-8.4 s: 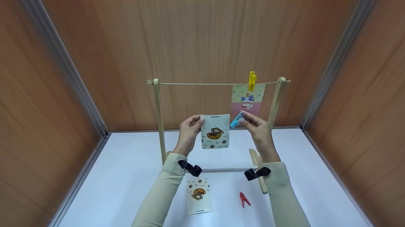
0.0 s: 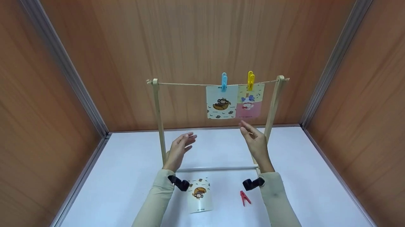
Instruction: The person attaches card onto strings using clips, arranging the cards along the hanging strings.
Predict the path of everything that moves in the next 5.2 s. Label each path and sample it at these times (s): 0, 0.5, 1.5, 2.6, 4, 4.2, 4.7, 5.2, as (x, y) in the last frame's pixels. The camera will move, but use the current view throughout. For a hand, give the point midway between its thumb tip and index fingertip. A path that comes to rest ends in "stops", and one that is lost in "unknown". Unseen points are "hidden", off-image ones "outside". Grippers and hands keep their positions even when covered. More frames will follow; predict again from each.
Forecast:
left hand: (187, 134) (191, 160) (189, 186) (188, 192) (186, 193) (185, 193) (185, 191) (184, 190)
right hand: (239, 124) (242, 148) (246, 184) (244, 202) (242, 206) (242, 204) (243, 201) (246, 200)

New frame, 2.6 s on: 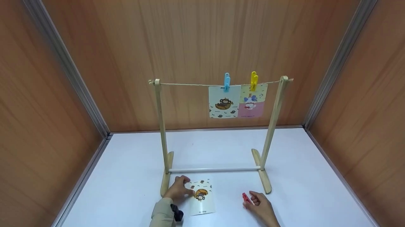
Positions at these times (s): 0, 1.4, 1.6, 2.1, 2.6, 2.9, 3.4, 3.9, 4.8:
white monkey donut card: (201, 197) (202, 197) (201, 198) (201, 196) (201, 194) (201, 194) (201, 193) (199, 191) (194, 174)
red clothespin: (246, 199) (245, 198) (245, 198) (245, 196) (246, 198) (247, 197) (248, 198) (247, 196) (239, 181)
left hand: (190, 188) (187, 189) (187, 189) (187, 187) (186, 186) (186, 185) (187, 185) (186, 183) (181, 166)
right hand: (244, 198) (242, 202) (242, 200) (243, 197) (246, 196) (247, 194) (248, 193) (247, 190) (237, 175)

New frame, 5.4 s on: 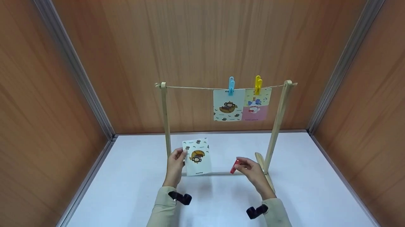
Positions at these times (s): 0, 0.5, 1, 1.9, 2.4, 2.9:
white monkey donut card: (197, 156) (198, 141) (198, 131) (198, 117) (198, 113) (197, 110)
red clothespin: (235, 166) (229, 153) (225, 137) (217, 113) (215, 97) (210, 90)
left hand: (183, 150) (183, 135) (183, 125) (183, 111) (182, 106) (182, 102)
right hand: (233, 162) (227, 149) (224, 132) (217, 108) (215, 92) (210, 85)

